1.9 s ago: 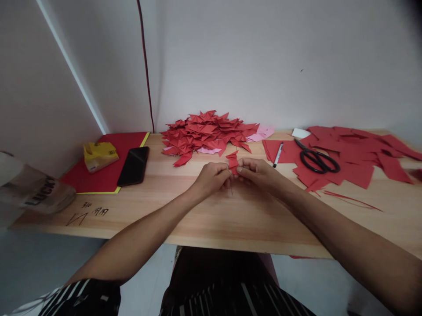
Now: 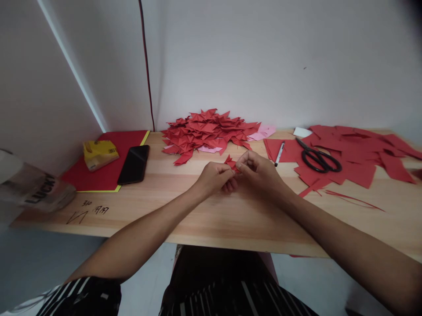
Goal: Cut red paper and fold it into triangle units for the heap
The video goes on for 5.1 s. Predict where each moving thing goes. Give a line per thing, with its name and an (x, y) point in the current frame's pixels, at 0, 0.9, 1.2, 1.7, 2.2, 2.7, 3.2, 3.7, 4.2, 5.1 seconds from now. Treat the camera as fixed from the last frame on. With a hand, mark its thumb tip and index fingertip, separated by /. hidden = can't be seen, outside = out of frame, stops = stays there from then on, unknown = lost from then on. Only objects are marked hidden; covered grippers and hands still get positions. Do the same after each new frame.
left hand: (234, 174)/(236, 184) (232, 173)/(233, 181) (230, 173)/(230, 181) (230, 172)/(228, 182) (231, 169)/(227, 179) (230, 169)/(226, 178) (228, 169)/(226, 178) (225, 170)/(223, 178) (227, 171)/(224, 179) (226, 168)/(227, 174)
right hand: (238, 164)/(240, 168) (239, 169)/(244, 177) (237, 172)/(242, 178) (237, 173)/(239, 178) (236, 170)/(240, 175) (236, 168)/(240, 162) (235, 168)/(239, 166) stops

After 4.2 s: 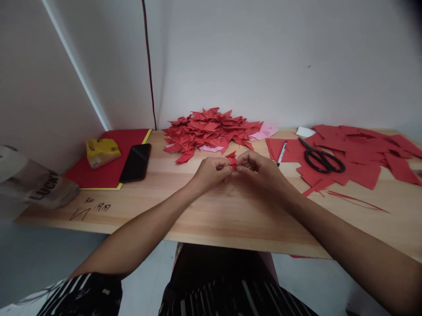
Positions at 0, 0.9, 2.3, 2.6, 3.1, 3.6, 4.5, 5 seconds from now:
right hand: (238, 168)/(239, 166) (237, 168)/(238, 166) (235, 169)/(234, 167) (241, 158)/(238, 167) (234, 169)/(241, 175) (234, 172)/(238, 175) stops

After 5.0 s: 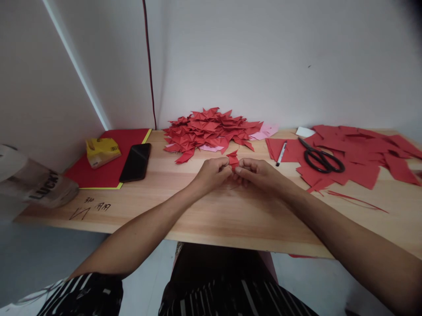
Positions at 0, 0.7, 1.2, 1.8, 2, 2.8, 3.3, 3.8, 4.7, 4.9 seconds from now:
left hand: (228, 169)/(225, 176) (229, 168)/(225, 176) (230, 167)/(225, 177) (229, 169)/(227, 178) (230, 171)/(224, 178) (235, 168)/(230, 161) (226, 166)/(227, 158) (222, 158)/(223, 156) stops
right hand: (233, 172)/(237, 176) (233, 172)/(237, 177) (233, 172)/(236, 177) (235, 165)/(238, 175) (237, 162)/(242, 173) (237, 163)/(238, 165) (240, 160)/(243, 162) (239, 160)/(243, 169) (242, 167)/(239, 156) (239, 167)/(240, 163)

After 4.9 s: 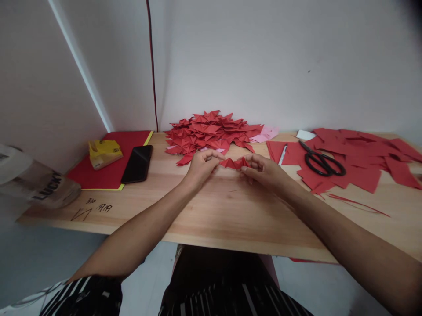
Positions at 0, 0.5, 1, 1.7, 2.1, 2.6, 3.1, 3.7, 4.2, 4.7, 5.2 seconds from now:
small folded red paper unit: (235, 163) (233, 164) (234, 167) (234, 172) (234, 172) (236, 172) (236, 172) (236, 173) (237, 171) (233, 172) (232, 173)
white pen with black ends: (283, 155) (283, 155) (283, 155) (283, 155) (283, 155) (283, 157) (282, 158) (273, 154) (264, 150) (258, 162) (257, 165)
left hand: (221, 162)/(225, 159) (217, 162)/(222, 160) (213, 162)/(220, 163) (214, 168)/(221, 166) (215, 167)/(220, 169) (216, 162)/(223, 163) (219, 164)/(224, 165) (233, 179)/(232, 168) (235, 178)/(231, 172) stops
right hand: (241, 170)/(241, 165) (250, 166)/(251, 175) (253, 167)/(256, 175) (255, 172)/(258, 178) (251, 169)/(258, 176) (272, 153)/(267, 156) (287, 159)/(281, 156) unknown

